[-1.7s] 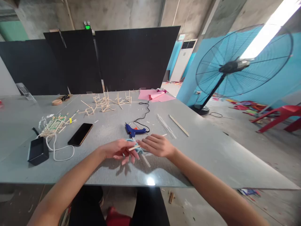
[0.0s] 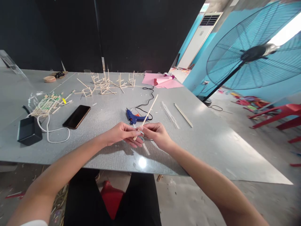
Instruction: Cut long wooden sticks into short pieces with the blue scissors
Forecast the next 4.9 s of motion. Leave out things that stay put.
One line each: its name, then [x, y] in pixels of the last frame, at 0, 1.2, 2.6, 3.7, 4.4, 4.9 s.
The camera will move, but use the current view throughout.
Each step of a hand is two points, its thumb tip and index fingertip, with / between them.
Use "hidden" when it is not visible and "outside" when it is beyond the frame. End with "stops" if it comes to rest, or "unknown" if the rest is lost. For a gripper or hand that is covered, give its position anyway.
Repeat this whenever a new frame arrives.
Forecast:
blue-handled scissors: [141, 139] [141, 139] [104, 142] [109, 140] [121, 98] [120, 112]
long wooden stick: [146, 117] [145, 117] [94, 91] [98, 93] [114, 102] [123, 109]
left hand: [142, 134]/[144, 138] [141, 136]/[142, 140] [99, 105]/[104, 108] [101, 108]/[107, 110] [111, 120]/[115, 122] [115, 127]/[118, 127]
right hand: [139, 128]/[138, 134] [138, 128]/[138, 135] [110, 153]/[111, 153] [122, 144]/[122, 138] [116, 111]/[132, 109] [114, 124]/[125, 119]

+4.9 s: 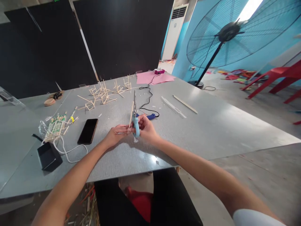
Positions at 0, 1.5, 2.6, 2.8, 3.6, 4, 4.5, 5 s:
blue-handled scissors: [135, 118] [130, 125] [153, 113] [139, 120] [133, 125] [133, 125] [135, 124] [136, 124]
long wooden stick: [132, 114] [127, 120] [118, 115] [115, 115] [123, 119] [124, 120] [125, 119] [126, 117]
left hand: [129, 133]/[132, 131] [130, 136]/[133, 137] [127, 131]/[128, 133] [125, 128]/[127, 131] [129, 138]/[129, 141] [130, 138]/[130, 142] [130, 136]/[132, 139] [130, 135]/[131, 139]
right hand: [129, 130]/[138, 122] [128, 133]/[135, 125] [141, 125]/[150, 117] [133, 130]/[140, 127] [127, 134]/[135, 128] stops

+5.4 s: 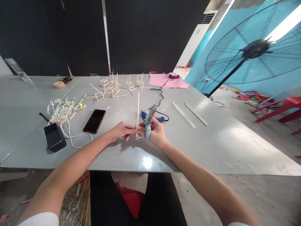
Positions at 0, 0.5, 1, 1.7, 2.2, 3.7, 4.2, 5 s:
blue-handled scissors: [148, 122] [148, 122] [162, 116] [159, 131] [158, 134] stops
long wooden stick: [138, 114] [138, 114] [139, 115] [168, 119] [176, 135] [176, 136] [175, 135] [176, 138]
left hand: [140, 132]/[140, 136] [141, 131]/[142, 132] [140, 133]/[140, 134] [142, 135]/[147, 133] [142, 136]/[148, 137] [143, 134]/[147, 137] [143, 135]/[147, 137] [144, 136]/[146, 139]
right hand: [137, 129]/[146, 126] [138, 128]/[146, 126] [151, 123]/[155, 119] [161, 135]/[163, 131] [163, 136]/[160, 133] [165, 135]/[162, 133] [165, 135]/[162, 134] [163, 136]/[162, 136]

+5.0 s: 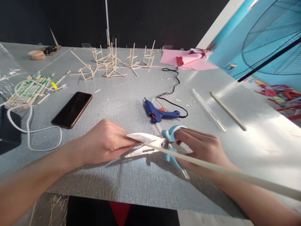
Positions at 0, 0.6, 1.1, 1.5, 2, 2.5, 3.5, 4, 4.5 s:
blue-handled scissors: [163, 144] [163, 145] [161, 146] [161, 145] [162, 145] [162, 146] [174, 161] [182, 164] [176, 156]
long wooden stick: [214, 168] [218, 172] [217, 168] [218, 169] [219, 167] [216, 170] [253, 190] hidden hidden
short wooden stick piece: hidden hidden hidden hidden hidden hidden [163, 167] [166, 173] [142, 149]
left hand: [138, 148]/[141, 150] [138, 151]/[141, 151] [140, 152]/[141, 153] [141, 151]/[142, 153] [142, 151]/[143, 152] [141, 152]/[138, 154] [147, 165]/[161, 163] [152, 176]/[166, 174] [161, 163]/[161, 174]
right hand: [173, 144]/[172, 146] [171, 143]/[172, 145] [170, 146]/[171, 147] [169, 145]/[169, 146] [170, 145]/[169, 147] [170, 145]/[170, 148] [160, 159]/[166, 153] [157, 163]/[161, 155] [149, 156]/[161, 153]

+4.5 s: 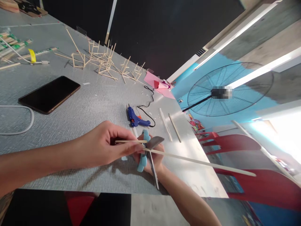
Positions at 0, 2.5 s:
blue-handled scissors: [148, 151] [148, 158]
short wooden stick piece: [131, 141] [132, 151]
left hand: [145, 151]/[141, 160] [147, 163]/[134, 175]
right hand: [128, 151]/[138, 149] [128, 159]/[142, 156]

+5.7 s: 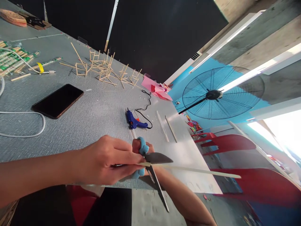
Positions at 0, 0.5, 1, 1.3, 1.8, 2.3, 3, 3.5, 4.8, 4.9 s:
blue-handled scissors: hidden hidden [145, 161] [142, 153] [127, 138] [114, 136] [97, 134] stops
long wooden stick: [188, 169] [190, 166] [190, 170] [203, 157] [175, 124] [139, 105] [148, 120] [159, 147] stops
short wooden stick piece: [140, 164] [142, 167] [140, 165] [134, 150] hidden hidden hidden [127, 144] [119, 146] [119, 144]
left hand: [141, 165]/[144, 168] [135, 165]/[149, 163] [136, 164]/[144, 163] [133, 154]/[130, 163] [115, 136]/[100, 150] [111, 112]/[104, 128] [124, 123]/[122, 129] [135, 146]/[135, 151] [133, 148]/[133, 146] [133, 146]/[133, 144]

